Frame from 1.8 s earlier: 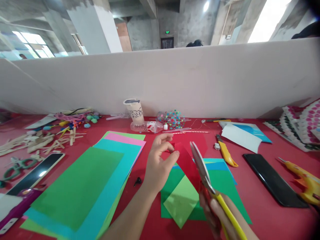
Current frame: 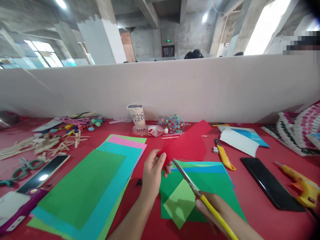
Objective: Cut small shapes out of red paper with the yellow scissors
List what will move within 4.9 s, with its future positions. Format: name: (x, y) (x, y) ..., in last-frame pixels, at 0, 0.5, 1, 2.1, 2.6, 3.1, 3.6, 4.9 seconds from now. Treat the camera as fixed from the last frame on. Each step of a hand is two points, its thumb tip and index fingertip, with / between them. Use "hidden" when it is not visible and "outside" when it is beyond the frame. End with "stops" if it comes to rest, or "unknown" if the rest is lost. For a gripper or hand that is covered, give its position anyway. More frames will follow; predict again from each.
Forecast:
yellow-handled scissors: (199, 194) (200, 194) (200, 194) (209, 171) (206, 165) (203, 166) (212, 164) (199, 185)
red paper strip: (186, 141) (194, 148) (194, 150) hidden (184, 170) stops
small red paper cutout: hidden hidden hidden (187, 176) (192, 161) (193, 160) (195, 165) (160, 138)
left hand: (166, 153)/(163, 155) (173, 157)/(171, 160) (173, 159)/(172, 161) (189, 171)/(189, 173) (193, 159)/(190, 165) (191, 157)/(189, 162) (195, 164)/(192, 159) (160, 141)/(160, 150)
right hand: (193, 200)/(202, 213) (195, 197)/(201, 213) (190, 199)/(203, 211) (196, 174)/(203, 184) (201, 172)/(206, 172) (203, 173)/(206, 171) (199, 167)/(204, 170) (194, 189)/(204, 206)

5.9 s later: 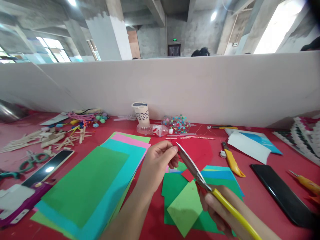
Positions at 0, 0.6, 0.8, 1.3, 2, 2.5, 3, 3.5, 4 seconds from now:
right hand: (205, 192)/(206, 213) (203, 191)/(206, 212) (202, 190)/(207, 211) (204, 191)/(210, 212) (202, 194)/(213, 212) (202, 195)/(213, 213) (209, 193)/(216, 207) (211, 194)/(220, 206) (208, 191)/(215, 205)

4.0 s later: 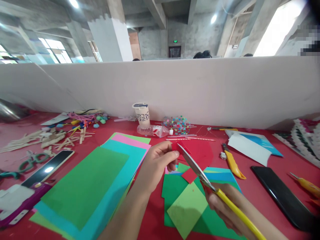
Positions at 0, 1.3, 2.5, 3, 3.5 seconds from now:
yellow-handled scissors: (216, 191) (207, 191) (207, 189) (210, 190) (215, 193)
left hand: (177, 152)/(176, 161) (180, 148)/(181, 153) (178, 146)/(176, 148) (176, 145)/(175, 149) (174, 150)/(173, 154)
right hand: (209, 193)/(216, 208) (193, 192)/(205, 204) (197, 193)/(206, 203) (204, 195)/(210, 206) (211, 199)/(216, 213)

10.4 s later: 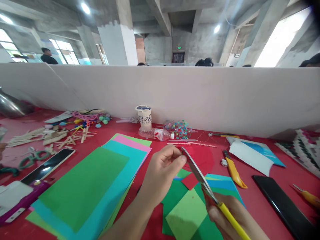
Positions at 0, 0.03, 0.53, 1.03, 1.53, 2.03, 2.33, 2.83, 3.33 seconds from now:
yellow-handled scissors: (218, 203) (218, 204) (245, 186) (250, 180) (242, 182) (244, 178) (243, 178) (241, 182) (229, 189)
small red paper cutout: (187, 153) (187, 153) (210, 176) (215, 181) (216, 181) (215, 180) (206, 174) (184, 177) (168, 180)
left hand: (186, 157)/(186, 164) (186, 157)/(186, 164) (211, 177)/(209, 185) (215, 178)/(218, 192) (218, 183)/(218, 189) (215, 182)/(218, 188) (205, 177)/(206, 184) (161, 168)/(162, 173) (163, 176)/(165, 169)
right hand: (207, 204)/(216, 219) (207, 204)/(216, 219) (219, 186)/(225, 200) (225, 182)/(230, 192) (222, 183)/(222, 186) (224, 181)/(228, 193) (223, 177)/(238, 198) (221, 180)/(237, 204) (215, 188)/(220, 205)

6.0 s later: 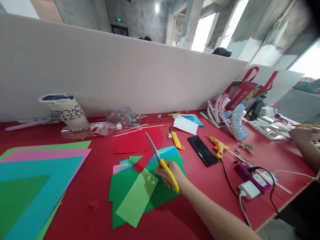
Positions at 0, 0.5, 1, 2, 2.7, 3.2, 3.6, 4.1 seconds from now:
yellow-handled scissors: (161, 161) (162, 162) (164, 163) (136, 174) (152, 172) (165, 159) (168, 165) (165, 167)
red paper strip: (146, 159) (146, 159) (146, 159) (146, 159) (146, 159) (148, 159) (146, 156) (136, 160)
right hand: (153, 172)/(153, 169) (154, 172)/(154, 169) (155, 171)/(154, 170) (199, 145)/(200, 140) (152, 174)/(150, 169) (162, 166)/(160, 163) (160, 170)/(159, 168) (160, 171)/(160, 168)

